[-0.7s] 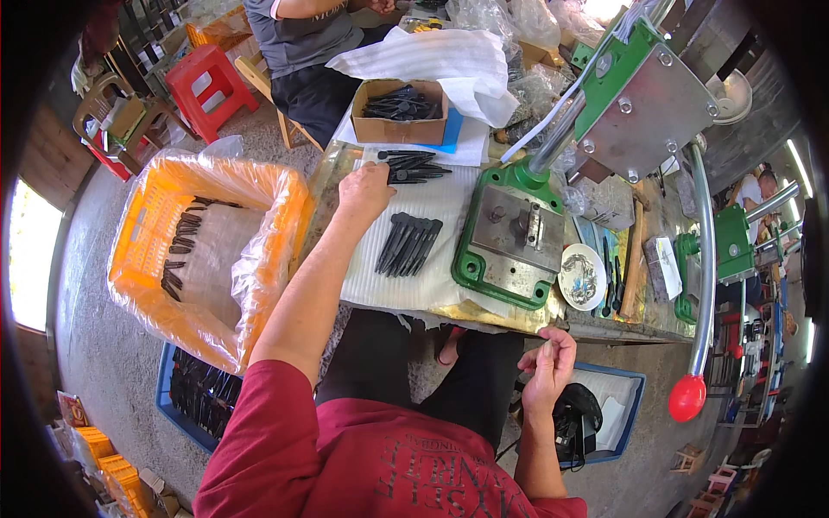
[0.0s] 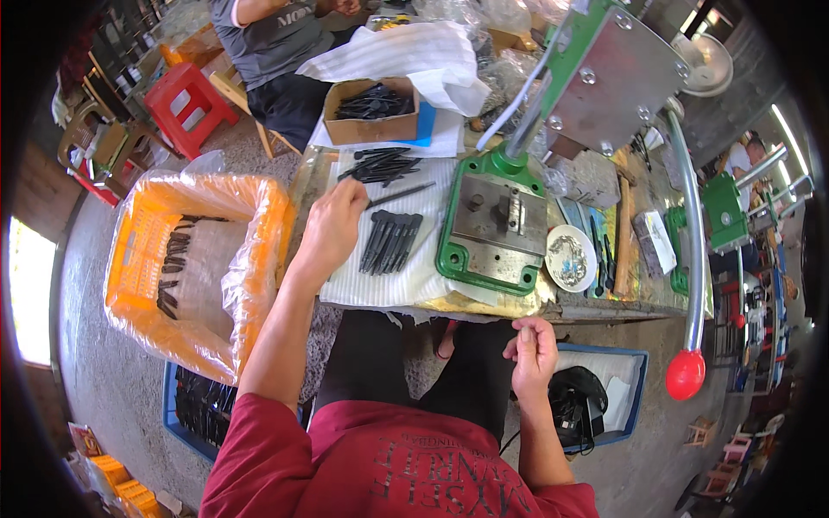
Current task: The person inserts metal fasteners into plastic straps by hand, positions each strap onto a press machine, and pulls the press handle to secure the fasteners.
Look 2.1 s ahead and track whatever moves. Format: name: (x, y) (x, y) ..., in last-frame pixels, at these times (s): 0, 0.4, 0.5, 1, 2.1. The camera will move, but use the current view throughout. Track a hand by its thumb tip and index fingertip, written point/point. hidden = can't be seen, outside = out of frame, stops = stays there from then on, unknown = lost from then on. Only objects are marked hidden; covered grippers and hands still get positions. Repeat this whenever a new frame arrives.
black plastic strap: (400, 194) (462, 334) (463, 327) (474, 314) hidden
left hand: (361, 198)/(360, 195) (433, 308)/(434, 309) (440, 309)/(442, 310) (487, 327)/(492, 321) unknown
right hand: (527, 328)/(523, 321) (495, 320)/(497, 314) (493, 329)/(495, 328) (498, 331)/(492, 337) (580, 258)/(580, 257)

